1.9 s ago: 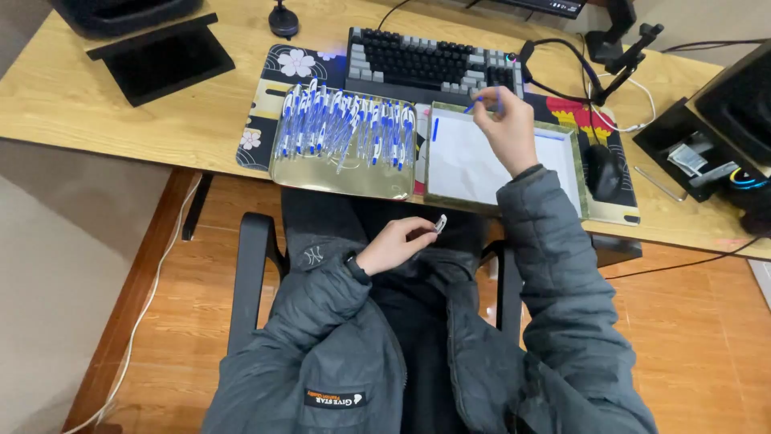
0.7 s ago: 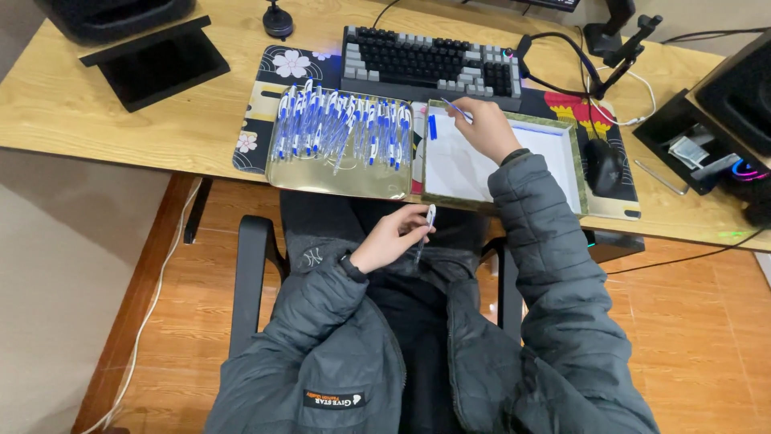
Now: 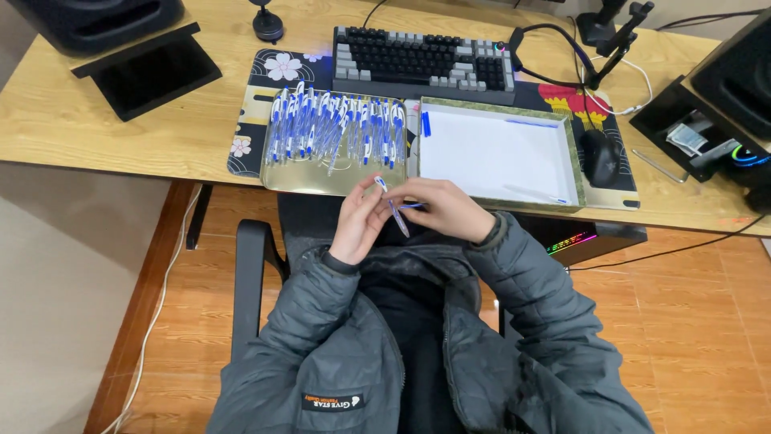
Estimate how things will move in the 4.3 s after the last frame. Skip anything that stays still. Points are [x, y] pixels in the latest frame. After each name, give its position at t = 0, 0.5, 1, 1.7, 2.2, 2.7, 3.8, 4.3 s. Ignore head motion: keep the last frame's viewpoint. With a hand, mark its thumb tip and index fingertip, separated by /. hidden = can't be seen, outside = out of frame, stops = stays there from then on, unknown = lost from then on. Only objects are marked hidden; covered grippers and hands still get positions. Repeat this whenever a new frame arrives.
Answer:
thin blue pen refill: [412, 205] [435, 158] [517, 122] [527, 177] [535, 177] [545, 166] [432, 168] [435, 151]
clear pen barrel with white clip: [393, 207] [411, 166] [502, 104] [543, 194] [542, 193] [535, 187] stops
thin blue pen refill: hidden [406, 193] [421, 185] [414, 182] [421, 177] [421, 176] [425, 190] [424, 176]
left hand: [378, 187]/[380, 174] [401, 203]/[407, 203] [407, 209]/[413, 205] [402, 204]/[407, 202] [403, 204]/[408, 203] [404, 204]/[408, 203] stops
right hand: [404, 208]/[383, 196] [407, 167]/[406, 164] [499, 111]/[486, 112] [526, 199]/[528, 196] [536, 200]/[534, 197] [541, 183]/[543, 178] [423, 183]/[424, 177] [430, 156]/[429, 157]

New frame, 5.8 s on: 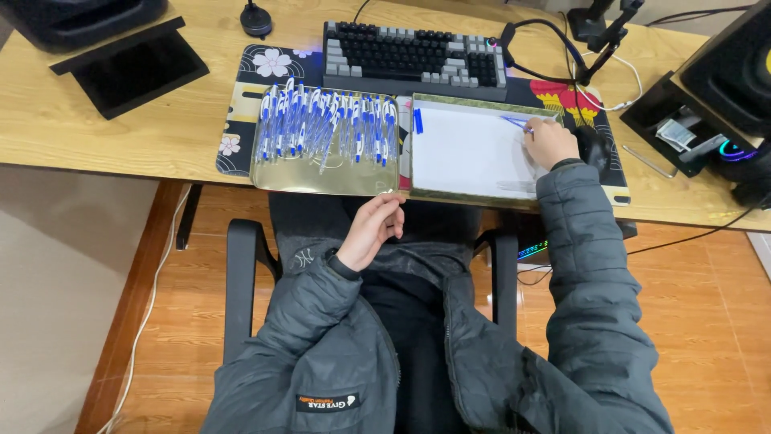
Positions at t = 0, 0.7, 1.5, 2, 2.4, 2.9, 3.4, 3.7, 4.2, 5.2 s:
thin blue pen refill: [517, 124] [526, 133] [522, 123] [513, 184] [496, 184] [482, 185] [475, 191] [460, 200] [444, 214] [459, 169]
clear pen with white clip: hidden hidden hidden hidden hidden [300, 127] [315, 146] [330, 187] [408, 209] [414, 213]
left hand: [396, 203]/[405, 200] [395, 203]/[405, 199] [381, 193]/[391, 190] [307, 167]/[309, 159] [312, 168]/[311, 161] [308, 148]/[306, 147] [296, 163]/[298, 156] [307, 184]/[311, 179] [367, 194]/[373, 191] [406, 217]/[413, 213]
right hand: [527, 134]/[527, 129] [530, 137]/[534, 129] [519, 130]/[519, 123] [503, 192]/[486, 187] [488, 194]/[471, 190] [477, 194]/[461, 193] [471, 199]/[455, 200] [457, 208]/[442, 208] [428, 225]/[420, 211] [450, 177]/[433, 189]

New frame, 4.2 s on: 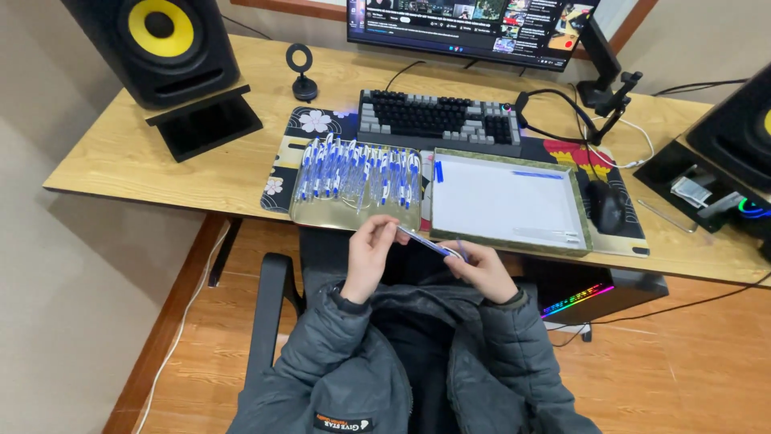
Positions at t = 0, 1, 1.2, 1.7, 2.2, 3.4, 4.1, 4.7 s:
thin blue pen refill: [461, 250] [475, 209] [491, 209] [499, 229] [453, 241] [457, 244] [459, 243] [483, 240]
clear pen with white clip: [428, 242] [434, 248] [423, 239] [415, 232] [410, 240] [416, 239] [423, 248] [434, 262]
blue pen clicker: hidden [448, 239] [432, 229] [424, 218] [403, 207] [407, 233] [430, 242] [451, 240]
left hand: [391, 225]/[397, 223] [426, 251]/[433, 248] [419, 248]/[424, 240] [407, 228]/[419, 236] [407, 228]/[409, 220] [424, 247]/[420, 237] [430, 256]/[425, 245] [433, 270]/[436, 261]
right hand: [446, 259]/[439, 246] [467, 215]/[452, 227] [481, 212]/[465, 214] [494, 223]/[475, 224] [438, 238]/[435, 231] [435, 241]/[426, 237] [438, 245]/[433, 236] [460, 236]/[456, 232]

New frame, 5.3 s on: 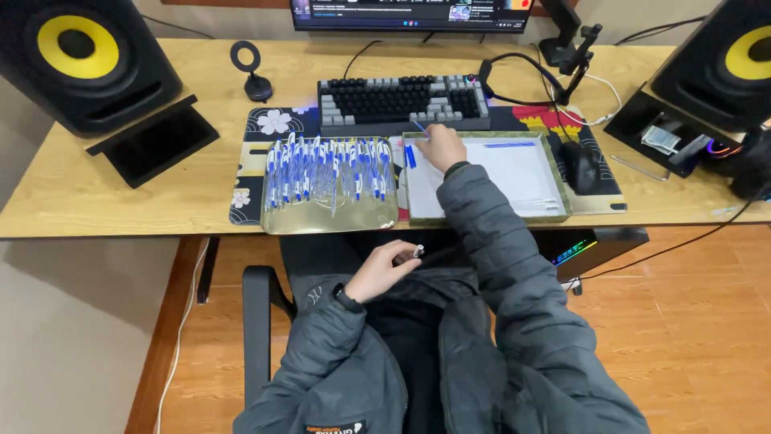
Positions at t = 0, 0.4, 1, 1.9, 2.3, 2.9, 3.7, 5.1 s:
thin blue pen refill: [420, 128] [421, 139] [415, 241] [487, 200] [428, 220] [419, 195] [478, 156] [523, 152]
clear pen with white clip: [417, 252] [408, 250] [378, 257] [463, 184] [435, 214] [413, 186] [478, 149] [532, 147]
thin blue pen refill: hidden hidden hidden [416, 236] [403, 232] [403, 220] [476, 151] [514, 146]
left hand: [418, 262]/[421, 252] [415, 258]/[419, 243] [373, 229]/[377, 218] [405, 249]/[412, 247] [398, 242]/[406, 242] [396, 240]/[403, 238] [388, 235]/[405, 232] [395, 239]/[409, 239]
right hand: [418, 144]/[422, 143] [415, 147]/[415, 148] [400, 236]/[386, 232] [458, 188]/[457, 184] [411, 217]/[405, 209] [415, 209]/[420, 207] [488, 159]/[486, 153] [520, 167]/[525, 162]

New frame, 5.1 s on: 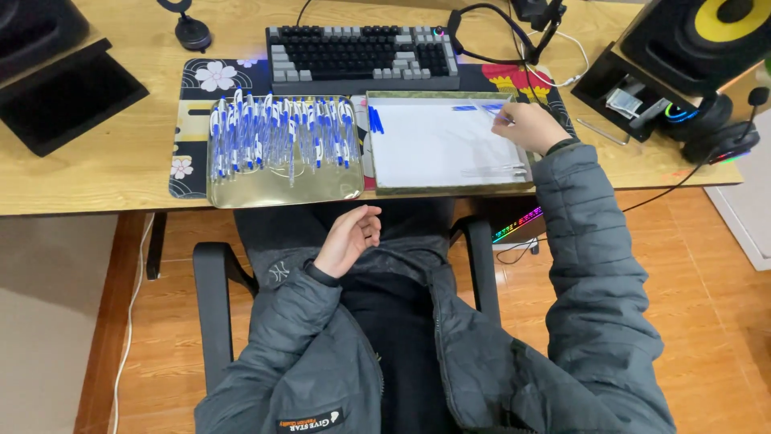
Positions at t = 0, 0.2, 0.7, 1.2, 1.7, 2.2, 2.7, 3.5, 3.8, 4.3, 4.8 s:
thin blue pen refill: [496, 115] [494, 115] [491, 124] [493, 148] [493, 149] [477, 144] [434, 190] [433, 195] [428, 195] [418, 194] [407, 202]
clear pen with white clip: [510, 108] [475, 109] [487, 123] [494, 174] [488, 180] [479, 178] stops
clear pen with white clip: [292, 157] [292, 157] [292, 157] [292, 157] [292, 157] [292, 157] [286, 152] [406, 211] [388, 215] [376, 216] [365, 219]
blue pen clicker: hidden hidden hidden hidden hidden hidden hidden [431, 185] [394, 205] [385, 198] [365, 183]
left hand: [364, 209]/[380, 209] [363, 209]/[379, 209] [363, 208]/[379, 211] [355, 206]/[370, 210] [333, 198]/[351, 199] [298, 170]/[289, 162] [304, 165]/[283, 152] [392, 228]/[397, 208] [386, 222]/[396, 229] [376, 213]/[388, 219] [367, 205]/[375, 200]
right hand: [494, 130]/[498, 125] [489, 125]/[488, 122] [483, 136]/[487, 125] [489, 167]/[488, 167] [484, 169]/[493, 171] [468, 153]/[466, 155] [423, 196]/[417, 196] [416, 189]/[413, 181] [382, 212]/[377, 201] [416, 188]/[392, 201] [393, 196]/[382, 200]

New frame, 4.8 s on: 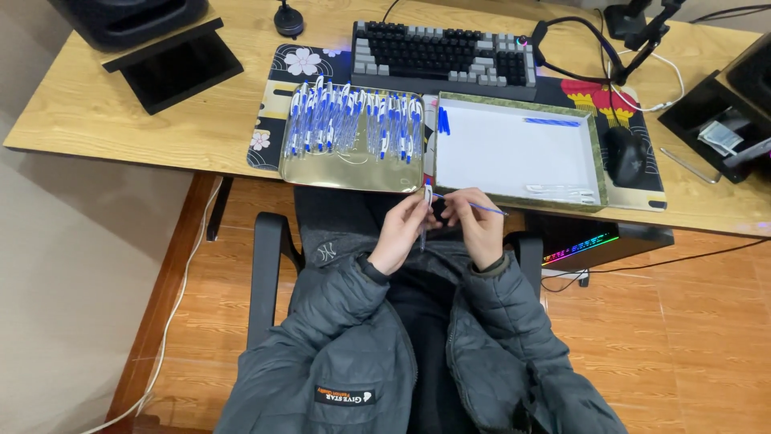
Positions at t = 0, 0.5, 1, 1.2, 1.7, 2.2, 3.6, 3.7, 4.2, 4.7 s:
thin blue pen refill: [470, 205] [447, 218] [452, 221] [469, 209] [467, 203] [451, 208] [469, 117] [472, 120] [472, 177] [461, 214]
clear pen with white clip: [425, 215] [422, 197] [425, 199] [430, 206] [433, 212] [433, 221] [447, 221] [448, 221] [434, 225] [428, 212]
blue pen clicker: [429, 181] [400, 179] [409, 186] [420, 197] [421, 191] [437, 212] [450, 129] stops
left hand: [428, 202]/[436, 199] [416, 195]/[419, 188] [425, 203]/[425, 191] [435, 213]/[434, 201] [433, 212]/[431, 204] [441, 226]/[430, 220] [447, 230]/[450, 221] [447, 230]/[450, 221] [435, 220]/[440, 194] [404, 191]/[405, 181]
right hand: [458, 196]/[445, 198] [433, 209]/[426, 201] [433, 212]/[428, 206] [444, 206]/[435, 205] [461, 197]/[446, 193] [436, 214]/[433, 204] [466, 123]/[465, 113] [469, 125]/[468, 118] [465, 183]/[454, 176] [442, 223]/[438, 199]

